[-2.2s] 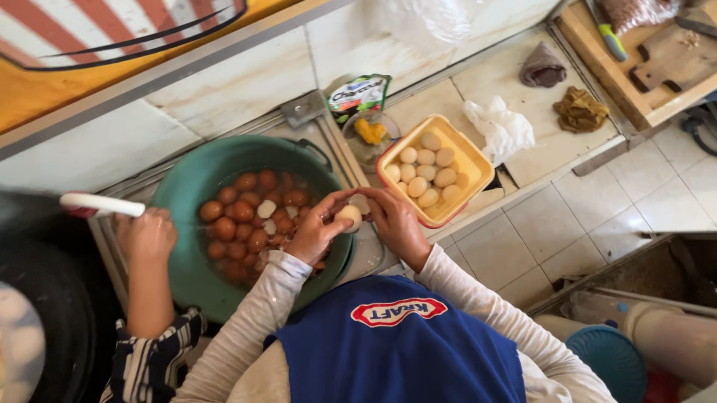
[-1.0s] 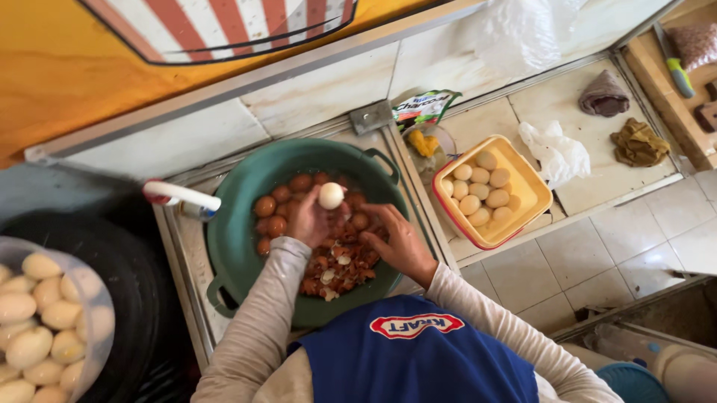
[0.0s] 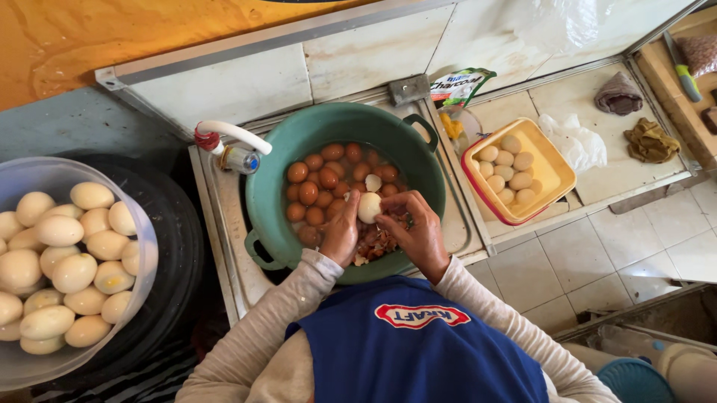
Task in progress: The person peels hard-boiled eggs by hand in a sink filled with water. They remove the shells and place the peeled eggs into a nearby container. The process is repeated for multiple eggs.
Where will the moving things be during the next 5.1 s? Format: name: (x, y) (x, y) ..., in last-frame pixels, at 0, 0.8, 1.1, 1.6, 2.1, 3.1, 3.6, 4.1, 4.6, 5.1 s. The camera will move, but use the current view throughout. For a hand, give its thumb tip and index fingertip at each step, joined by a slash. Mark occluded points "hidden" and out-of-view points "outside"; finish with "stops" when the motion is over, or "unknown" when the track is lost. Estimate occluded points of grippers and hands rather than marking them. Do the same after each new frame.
hard-boiled egg: (369, 207) (367, 223) (392, 211) (502, 177) hidden hidden hidden hidden hidden hidden
hard-boiled egg: hidden hidden hidden hidden (363, 212) (452, 234) (372, 217) (357, 220) (359, 222) (365, 225)
left hand: (351, 194)/(375, 201) (354, 204)/(366, 208) (353, 211)/(359, 209) (304, 171)/(300, 166) (379, 213)/(364, 202) (320, 196)/(328, 181) (378, 236)/(373, 201) (362, 240)/(360, 204) (362, 241)/(364, 204) (369, 233)/(369, 210)
right hand: (377, 219)/(387, 201) (381, 237)/(383, 203) (387, 220)/(389, 199) (496, 184)/(499, 176) (373, 233)/(373, 201) (453, 244)/(460, 220) (382, 226)/(383, 208) (372, 219)/(367, 211) (375, 213)/(376, 205) (386, 215)/(383, 198)

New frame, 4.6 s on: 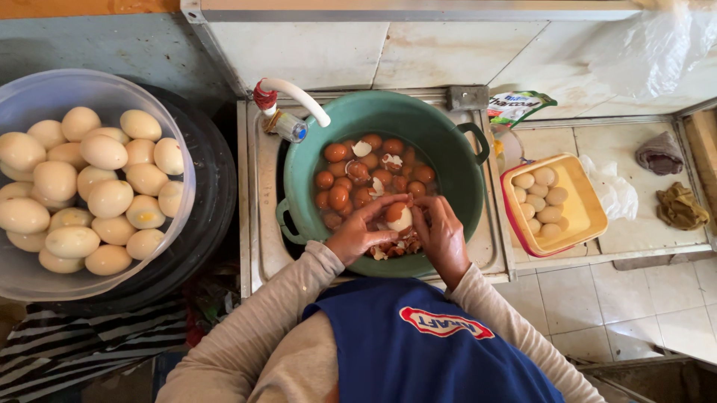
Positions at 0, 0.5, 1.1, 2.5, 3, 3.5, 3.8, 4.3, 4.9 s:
hard-boiled egg: (398, 216) (397, 222) (403, 229) (379, 206) (380, 215) (378, 220) (379, 219) (379, 222) (385, 226)
left hand: (397, 236)/(406, 200) (400, 230)/(403, 207) (400, 241)/(405, 210) (391, 215)/(381, 194) (389, 231)/(381, 199) (392, 236)/(380, 203) (389, 233)/(380, 206) (390, 232)/(375, 206) (393, 234)/(384, 213)
right hand: (415, 210)/(418, 203) (424, 216)/(425, 198) (423, 210)/(419, 201) (394, 224)/(395, 199) (398, 223)/(392, 201) (399, 222)/(389, 205) (402, 222)/(392, 209) (396, 221)/(391, 207) (405, 222)/(395, 212)

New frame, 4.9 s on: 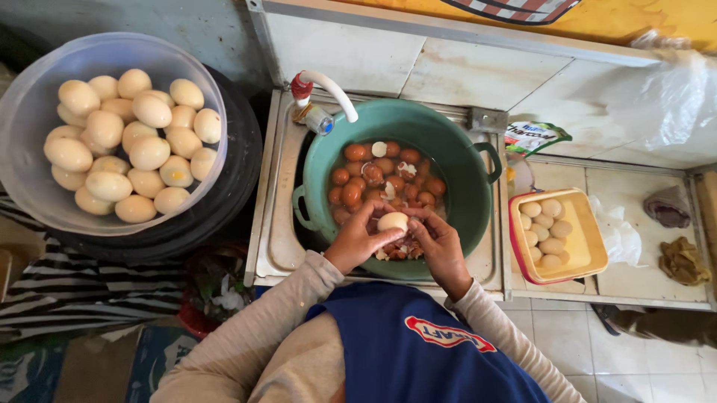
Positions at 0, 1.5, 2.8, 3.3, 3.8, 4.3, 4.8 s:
hard-boiled egg: (392, 224) (358, 217) (352, 198) (365, 196) (378, 189) (419, 203) (563, 227)
left hand: (399, 232)/(393, 212) (361, 215)/(364, 207) (346, 188)/(352, 187) (358, 181)/(366, 183) (363, 184)/(372, 190) (359, 209)/(362, 189) (349, 206)/(348, 188)
right hand: (412, 223)/(404, 213) (377, 219)/(375, 209) (406, 155)/(395, 159) (422, 161)/(413, 161) (379, 198)/(379, 173) (413, 201)/(406, 187) (546, 223)/(567, 214)

